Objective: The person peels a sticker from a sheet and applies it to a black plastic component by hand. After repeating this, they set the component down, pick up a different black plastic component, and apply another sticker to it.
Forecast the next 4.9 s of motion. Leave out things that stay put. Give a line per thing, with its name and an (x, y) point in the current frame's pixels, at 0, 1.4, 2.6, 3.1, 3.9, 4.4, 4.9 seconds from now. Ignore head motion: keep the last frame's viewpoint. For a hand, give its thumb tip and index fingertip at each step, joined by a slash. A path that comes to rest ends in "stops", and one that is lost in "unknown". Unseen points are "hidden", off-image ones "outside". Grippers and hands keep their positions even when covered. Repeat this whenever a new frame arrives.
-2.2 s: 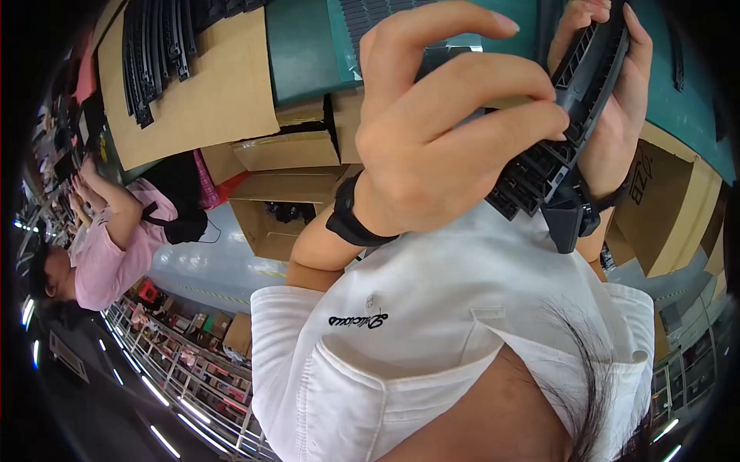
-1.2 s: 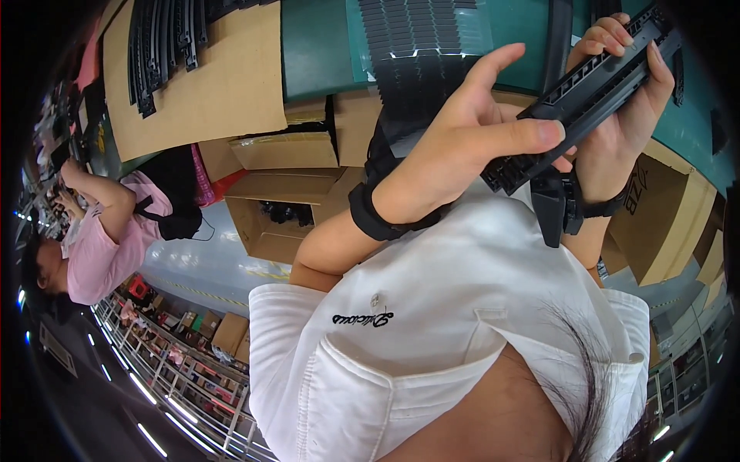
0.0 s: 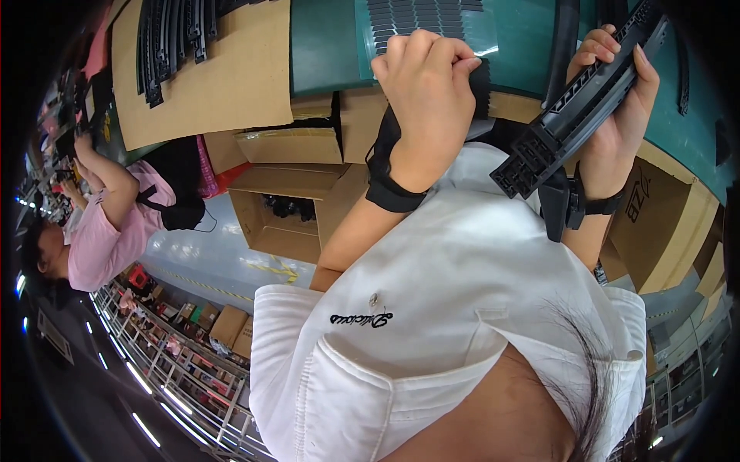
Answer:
curved black plastic component: (580, 110) (599, 142) (604, 144) (602, 141) (601, 135) stops
small black sticker: hidden (591, 154) (596, 153) (594, 145) (596, 133) stops
left hand: (468, 60)/(467, 63) (575, 160)/(563, 150) (581, 162)/(570, 149) (578, 154)/(564, 143) (580, 137)/(564, 127) stops
right hand: (638, 62)/(613, 36) (674, 61)/(651, 52) (678, 65)/(657, 56) (674, 62)/(652, 52) (674, 58)/(653, 46) stops

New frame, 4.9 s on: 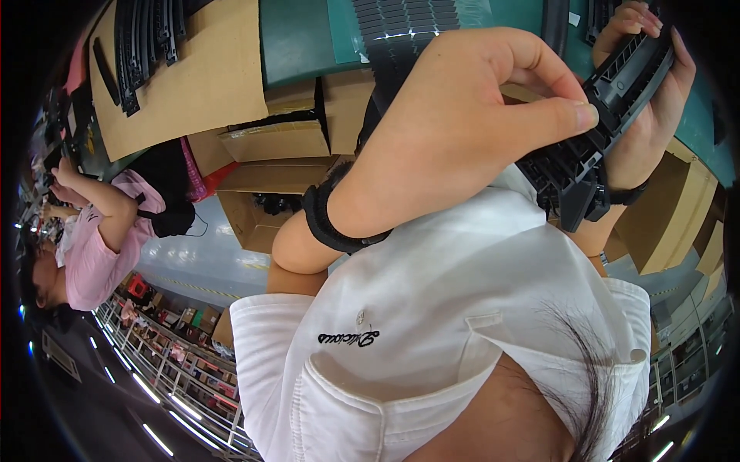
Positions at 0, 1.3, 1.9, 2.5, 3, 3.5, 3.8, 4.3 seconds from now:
left hand: (587, 119)/(567, 107) (591, 159)/(545, 78) (592, 166)/(564, 88) (581, 178)/(574, 79) (474, 51)/(470, 45) (471, 43)/(469, 44) (464, 42)/(460, 40) (467, 50)/(461, 38)

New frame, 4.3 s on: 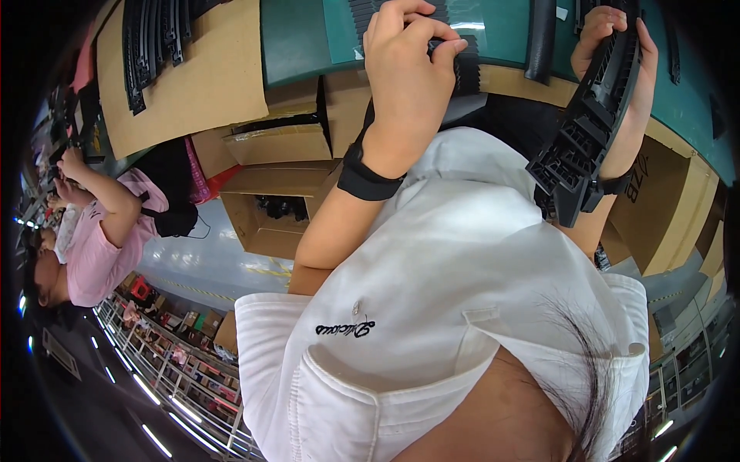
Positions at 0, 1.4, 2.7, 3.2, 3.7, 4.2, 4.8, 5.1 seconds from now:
curved black plastic component: (593, 113) (599, 114) (604, 116) (607, 108) (611, 116) (601, 117) (585, 123) (588, 121)
small black sticker: (437, 46) (522, 76) (591, 129) hidden hidden hidden hidden hidden
left hand: (454, 46)/(446, 35) (517, 101)/(509, 92) (575, 138)/(563, 114) (584, 120)/(559, 64) (581, 99)/(567, 94) (584, 158)/(535, 167) (574, 178)/(527, 177) (569, 172)/(523, 166)

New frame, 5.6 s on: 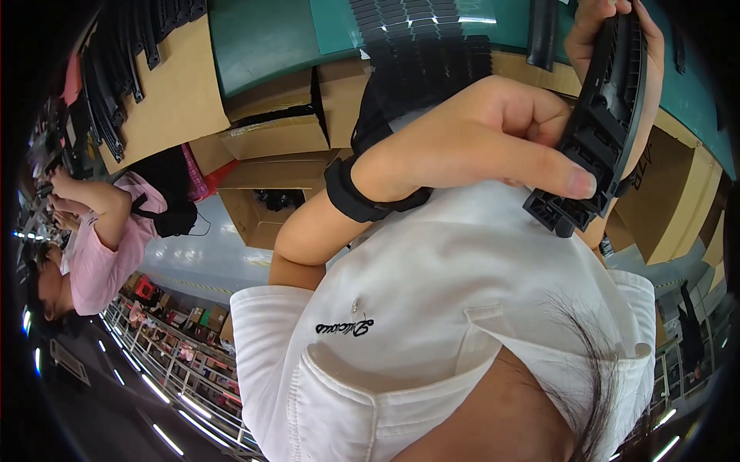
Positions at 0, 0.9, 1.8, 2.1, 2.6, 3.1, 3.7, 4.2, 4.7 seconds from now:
curved black plastic component: (601, 121) (592, 119) (599, 109) (601, 100) (596, 97) (591, 94) (610, 106) (603, 74) (612, 85)
clear sheet of black stickers: (416, 31) (416, 31) (420, 25) outside outside stops
small black sticker: hidden hidden hidden hidden hidden (421, 14) (499, 57) (571, 162) (571, 162)
left hand: (588, 187)/(538, 169) (563, 131)/(522, 161) (460, 48)/(443, 3) (416, 10)/outside (444, 18)/outside (441, 14)/(430, 11) (490, 70)/(481, 66) (559, 169)/(537, 154) (546, 164)/(536, 162)

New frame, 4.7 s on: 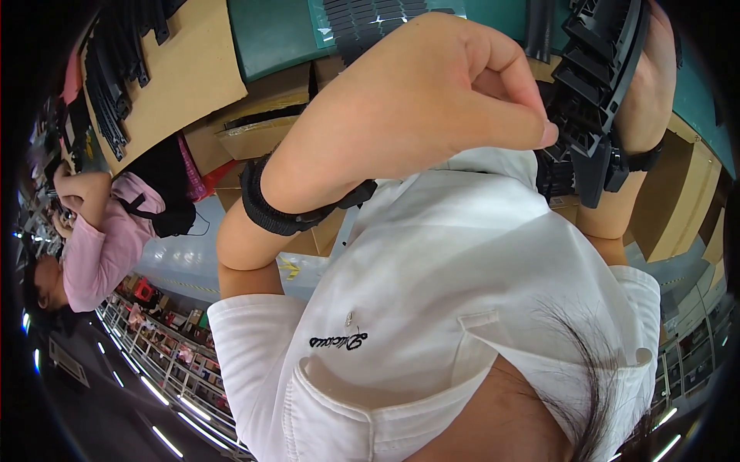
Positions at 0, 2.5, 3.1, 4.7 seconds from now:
curved black plastic component: (598, 60) (581, 50) hidden hidden
small black sticker: (560, 135) (540, 115) (542, 110) hidden
left hand: (533, 138)/(522, 138) (532, 122)/(509, 121) (508, 114)/(499, 114) (554, 109)/(529, 58)

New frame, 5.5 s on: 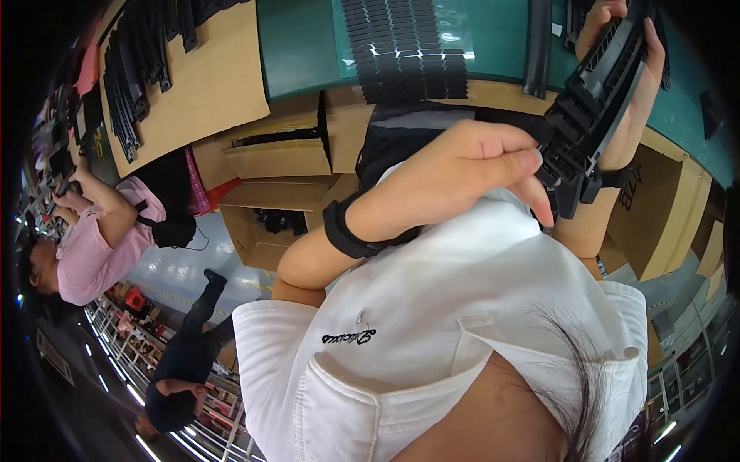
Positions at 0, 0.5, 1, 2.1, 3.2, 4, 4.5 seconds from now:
small black sticker: hidden hidden hidden (449, 53) (591, 165) (594, 165) (589, 158)
left hand: (540, 154)/(538, 175) (566, 188)/(559, 209) (555, 207)/(539, 199) (455, 62)/(448, 58) (577, 170)/(570, 161) (576, 169)/(570, 163) (578, 166)/(568, 156)
right hand: (651, 37)/(628, 11) (649, 25)/outside unknown

